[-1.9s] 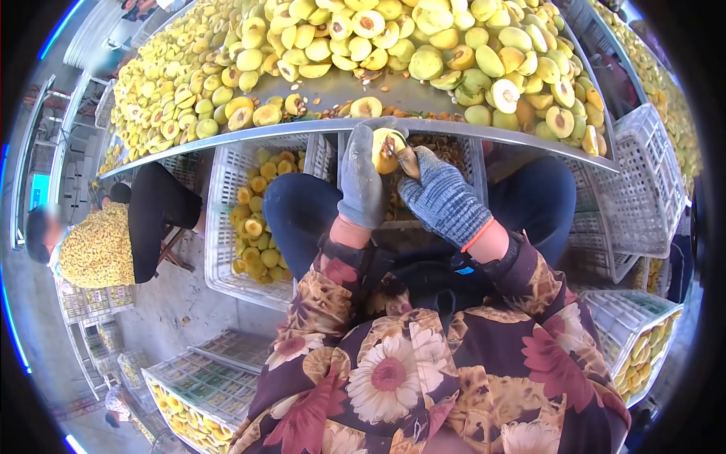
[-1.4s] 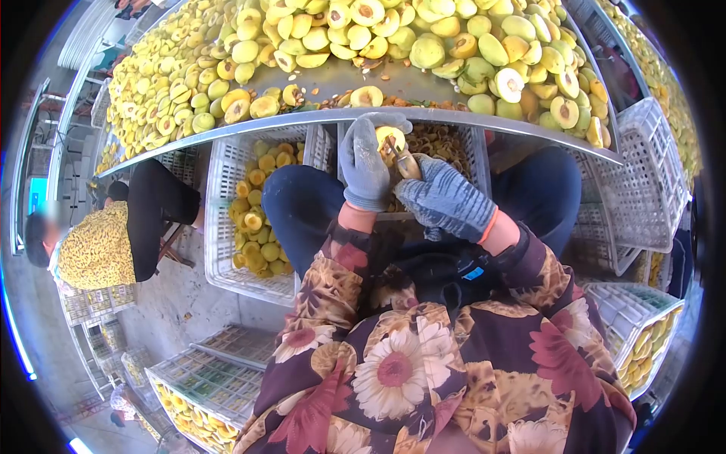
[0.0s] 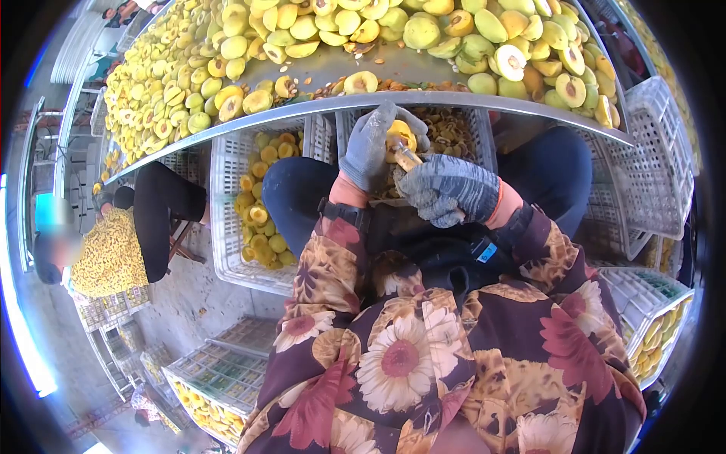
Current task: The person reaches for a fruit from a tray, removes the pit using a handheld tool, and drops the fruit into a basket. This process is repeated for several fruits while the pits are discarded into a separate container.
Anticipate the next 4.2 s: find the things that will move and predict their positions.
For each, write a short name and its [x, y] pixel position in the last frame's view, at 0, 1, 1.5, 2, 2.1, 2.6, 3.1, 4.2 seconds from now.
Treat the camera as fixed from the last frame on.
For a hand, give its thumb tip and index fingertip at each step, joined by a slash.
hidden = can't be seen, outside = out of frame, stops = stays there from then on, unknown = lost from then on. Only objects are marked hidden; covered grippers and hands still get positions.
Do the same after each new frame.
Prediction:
wooden-handled pitting tool: [406, 159] [432, 158] [428, 147] [444, 165] [443, 161] hidden hidden [371, 64]
yellow peach half: [399, 138] [418, 123] [418, 111] [334, 111] [274, 139] hidden hidden hidden
pale yellow peach half: [510, 62] [510, 62] [510, 62] [510, 62] [510, 62] [510, 62] [505, 70] [342, 48]
left hand: [388, 101]/[421, 131] [392, 94]/[435, 107] [381, 88]/[425, 86] [329, 107]/[327, 88] [278, 131]/[268, 114] [509, 73]/[482, 38] [506, 79]/[491, 61] [327, 26]/[348, 27]
right hand: [419, 175]/[405, 186] [447, 177]/[426, 187] [437, 167]/[424, 174] [440, 176]/[437, 164] [437, 178]/[437, 165] [451, 190]/[454, 186] [452, 182]/[453, 170] [373, 80]/[375, 60]

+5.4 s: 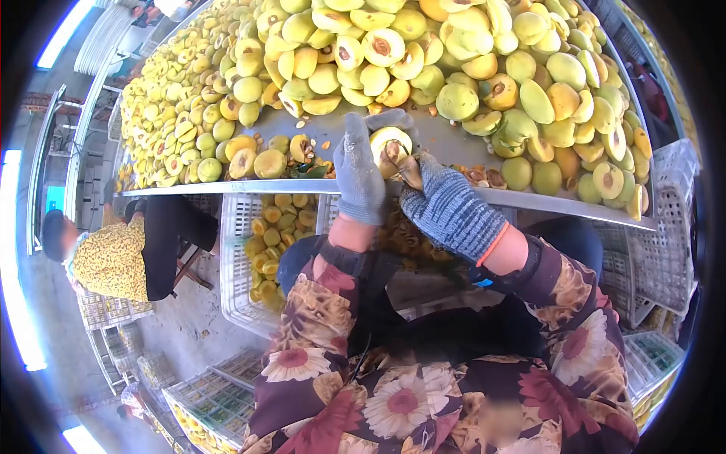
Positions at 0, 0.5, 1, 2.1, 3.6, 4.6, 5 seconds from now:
wooden-handled pitting tool: [408, 170] [412, 167] [408, 178] [409, 194] [457, 233] [427, 182] [427, 194]
pale yellow peach half: [390, 150] [396, 147] [391, 153] [406, 164] hidden hidden hidden
pale yellow peach half: hidden hidden hidden hidden [399, 116] [414, 169] [417, 171]
left hand: [361, 121]/[398, 121] [352, 118]/[399, 114] [347, 117]/[401, 128] [377, 117]/[415, 137] [364, 91]/[407, 92] [404, 148]/[413, 137] [423, 155]/[420, 142]
right hand: [403, 191]/[414, 168] [404, 189]/[414, 167] [400, 206]/[405, 205] [430, 240]/[401, 231] [459, 259]/[451, 243] [421, 206]/[425, 193] [422, 223]/[429, 221]

